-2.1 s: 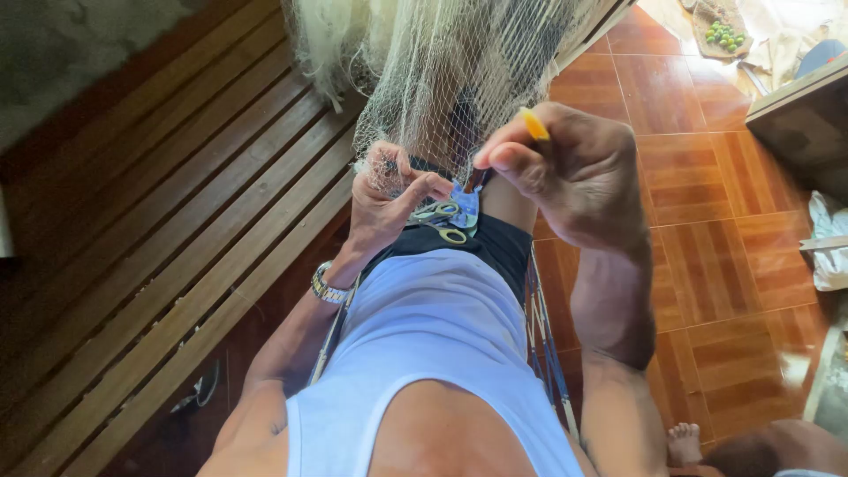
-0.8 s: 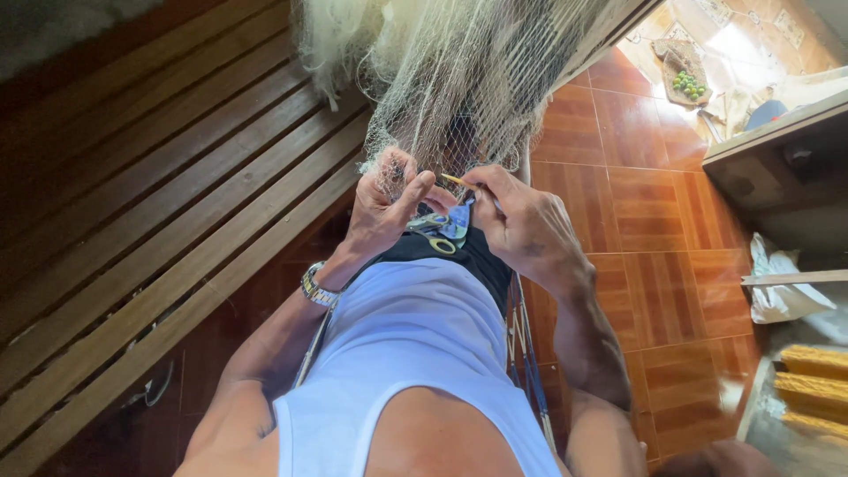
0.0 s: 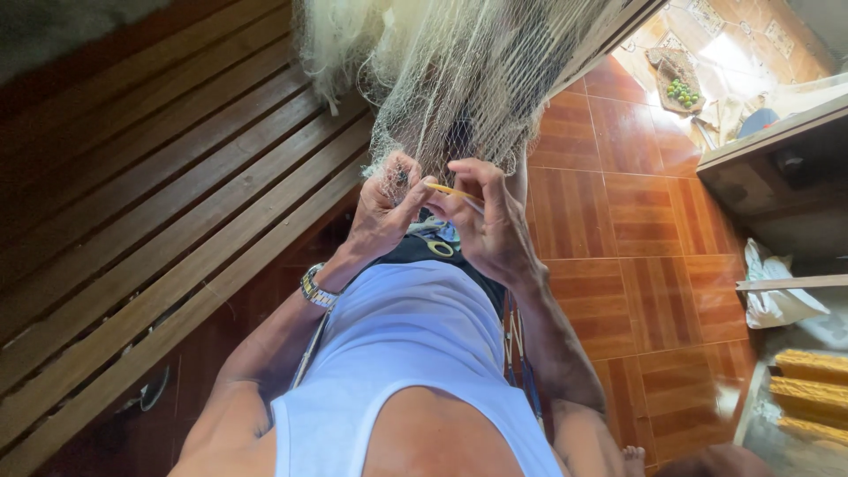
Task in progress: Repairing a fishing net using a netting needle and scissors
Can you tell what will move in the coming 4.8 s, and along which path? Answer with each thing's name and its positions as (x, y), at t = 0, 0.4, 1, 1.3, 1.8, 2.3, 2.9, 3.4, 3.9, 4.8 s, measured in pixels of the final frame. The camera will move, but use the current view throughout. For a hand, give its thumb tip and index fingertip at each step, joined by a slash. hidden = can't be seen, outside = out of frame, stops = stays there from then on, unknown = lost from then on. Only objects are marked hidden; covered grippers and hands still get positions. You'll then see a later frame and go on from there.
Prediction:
yellow netting needle: (457, 195) (509, 210) (595, 242) (547, 219) (577, 262) (636, 285) (613, 308) (555, 311) (508, 313) (539, 252)
white mesh fishing net: (447, 80) (448, 82) (440, 94) (444, 94) (448, 90) (447, 92) (447, 97) (449, 100) (449, 100) (457, 98)
left hand: (427, 182)/(415, 194) (421, 180)/(425, 195) (420, 180)/(415, 190) (422, 180)/(416, 190) (419, 177)/(414, 185) (416, 173)/(412, 183) (417, 178)/(418, 183) (412, 180)/(423, 192) (415, 180)/(425, 193) (445, 192)/(426, 195)
right hand: (451, 195)/(451, 160) (493, 209)/(475, 186) (584, 238)/(568, 217) (554, 226)/(543, 216) (548, 262)/(540, 259) (589, 277)/(584, 275) (575, 303)/(571, 304) (521, 308)/(517, 317) (483, 314)/(480, 322) (505, 241)/(503, 239)

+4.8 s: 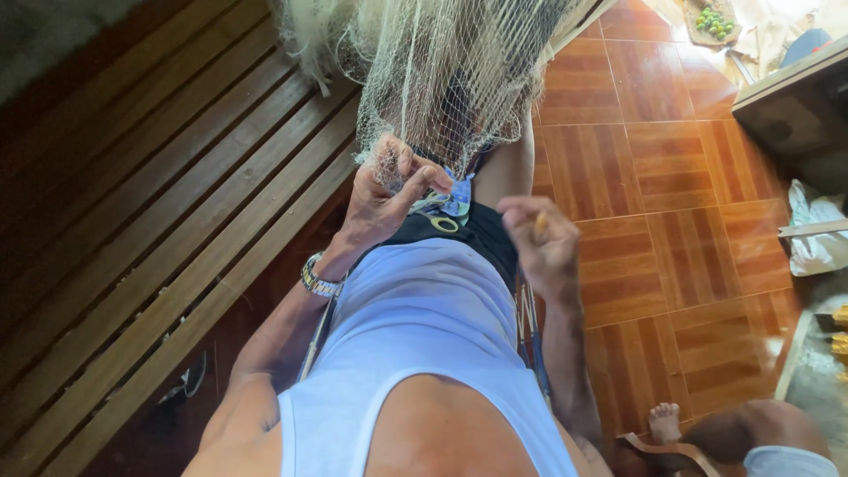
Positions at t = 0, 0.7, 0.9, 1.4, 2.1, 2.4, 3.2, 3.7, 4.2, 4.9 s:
yellow netting needle: (541, 225) (494, 140) (500, 143) (500, 144) (482, 149) (476, 152) (472, 154) (474, 154) (536, 228) (407, 299)
white mesh fishing net: (433, 68) (427, 61) (423, 61) (422, 61) (424, 62) (423, 61) (423, 61) (422, 54) (419, 60) (437, 53)
left hand: (432, 172)/(412, 177) (424, 170)/(406, 173) (422, 167)/(403, 171) (422, 161)/(398, 169) (425, 160)/(401, 168) (420, 157)/(393, 166) (421, 157)/(395, 164) (411, 155)/(391, 162) (403, 159)/(392, 160) (413, 166)/(398, 153)
right hand: (503, 217)/(501, 215) (441, 150)/(442, 151) (451, 145)/(450, 146) (453, 147)/(455, 150) (436, 152)/(439, 148) (433, 152)/(434, 152) (431, 155)/(432, 158) (435, 151)/(437, 142) (517, 226)/(503, 218) (418, 312)/(418, 350)

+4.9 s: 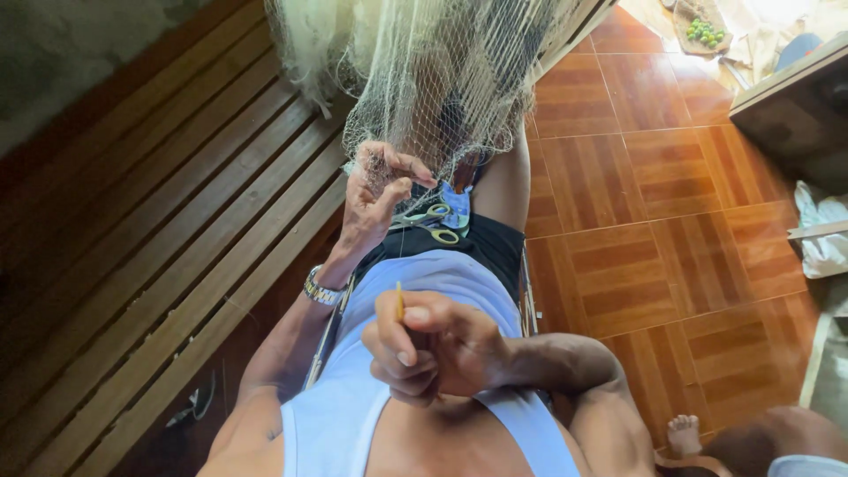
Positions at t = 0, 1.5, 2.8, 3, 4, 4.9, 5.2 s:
yellow netting needle: (400, 305) (452, 207) (442, 276) (438, 280) (480, 147) (479, 156) (475, 155)
left hand: (408, 180)/(393, 168) (402, 167)/(424, 185) (420, 175)/(401, 178) (428, 181)/(401, 176) (430, 181)/(407, 178) (428, 173)/(393, 177) (428, 171)/(396, 176)
right hand: (411, 317)/(412, 354) (462, 226)/(453, 212) (423, 273)/(413, 269) (423, 279)/(413, 275) (439, 164)/(440, 164) (443, 168)/(446, 176) (443, 167)/(444, 171)

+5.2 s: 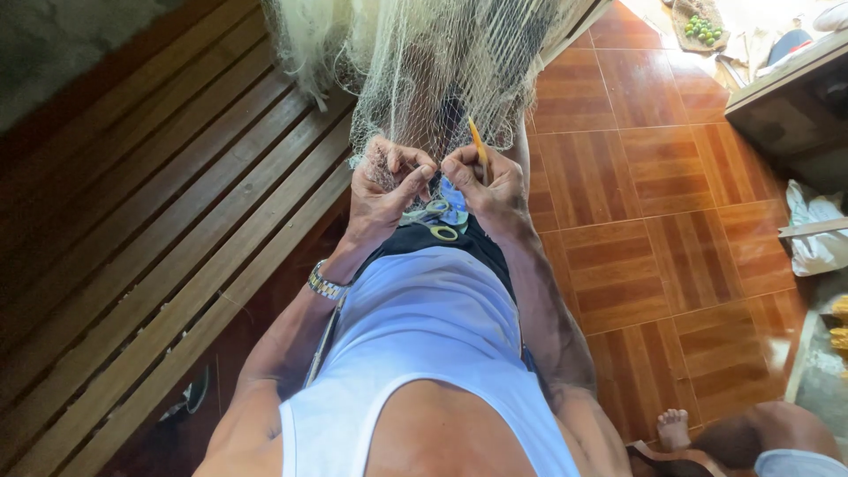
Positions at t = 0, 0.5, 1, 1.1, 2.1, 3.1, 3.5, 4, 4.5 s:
yellow netting needle: (480, 150) (501, 178) (479, 211) (485, 207) (438, 168) (417, 182) (423, 187) (495, 175) (494, 206)
left hand: (432, 166)/(400, 170) (422, 171)/(399, 176) (421, 171)/(400, 173) (421, 171)/(401, 175) (422, 178)/(405, 182) (420, 185)/(406, 184) (415, 181)/(410, 179) (396, 177)/(436, 180) (392, 178)/(430, 185)
right hand: (447, 162)/(448, 165) (497, 187)/(478, 193) (487, 229)/(477, 224) (487, 220)/(475, 211) (468, 159)/(451, 160) (422, 179)/(413, 173) (421, 205)/(404, 195) (495, 183)/(485, 168) (472, 206)/(473, 207)

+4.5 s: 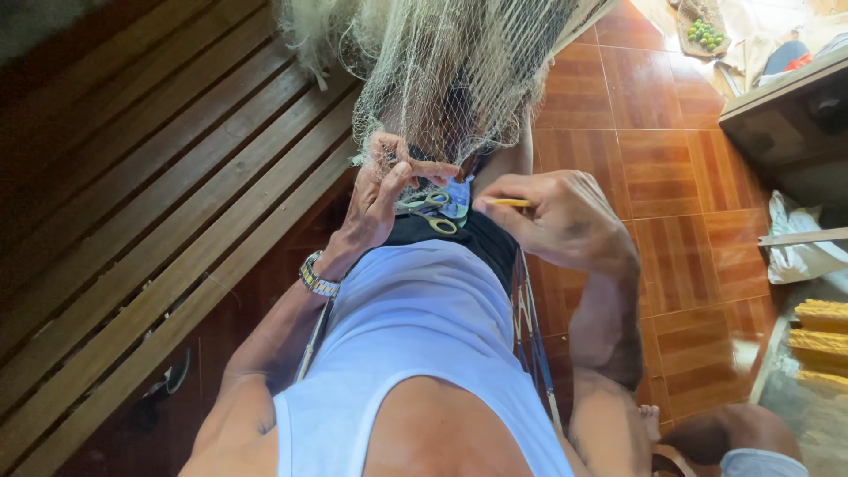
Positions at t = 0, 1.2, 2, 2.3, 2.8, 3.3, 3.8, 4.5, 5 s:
yellow netting needle: (511, 203) (601, 183) (601, 177) (607, 182) (603, 175) (578, 192) (498, 248) (461, 245) (474, 256)
white mesh fishing net: (435, 65) (440, 59) (437, 54) (438, 52) (442, 51) (435, 52) (437, 71) (444, 109) (427, 97)
left hand: (405, 166)/(442, 175) (447, 179)/(443, 183) (440, 176)/(452, 169) (442, 179)/(452, 171) (446, 178)/(454, 172) (395, 149)/(401, 147) (374, 139)/(381, 134) (385, 142)/(391, 144) (362, 142)/(369, 146)
right hand: (489, 202)/(489, 202) (541, 173)/(518, 153) (526, 162)/(503, 148) (530, 166)/(509, 153) (531, 156)/(509, 146) (545, 171)/(527, 155) (482, 235)/(472, 239) (479, 230)/(470, 226) (446, 218)/(431, 201)

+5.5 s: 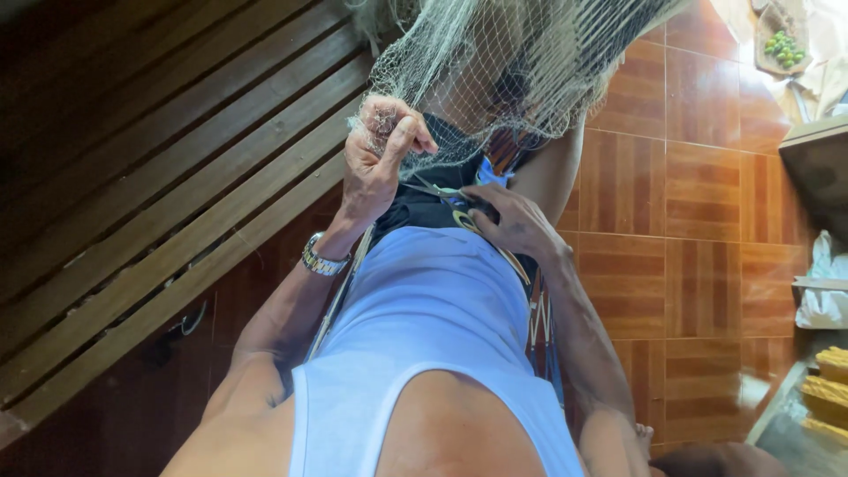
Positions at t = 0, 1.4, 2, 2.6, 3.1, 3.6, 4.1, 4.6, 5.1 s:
scissors with pale yellow handles: (449, 199) (494, 197) (496, 205) (530, 219) (484, 180) (479, 183) (482, 183) (476, 182) (486, 202)
white mesh fishing net: (484, 64) (509, 68) (502, 74) (489, 61) (493, 66) (493, 80) (498, 87) (494, 86) (486, 68)
left hand: (410, 119)/(418, 129) (408, 126)/(413, 129) (409, 127)/(413, 132) (414, 138)/(420, 146) (424, 150)/(435, 161) (430, 157)/(444, 171) (439, 163)/(446, 167) (432, 161)/(440, 165) (384, 116)/(388, 114)
right hand: (471, 215)/(462, 187) (495, 206)/(477, 200) (511, 225)/(507, 206) (536, 249)/(553, 212) (510, 196)/(535, 168) (503, 198)/(526, 168) (496, 194)/(518, 165) (498, 193)/(515, 168) (506, 221)/(515, 194)

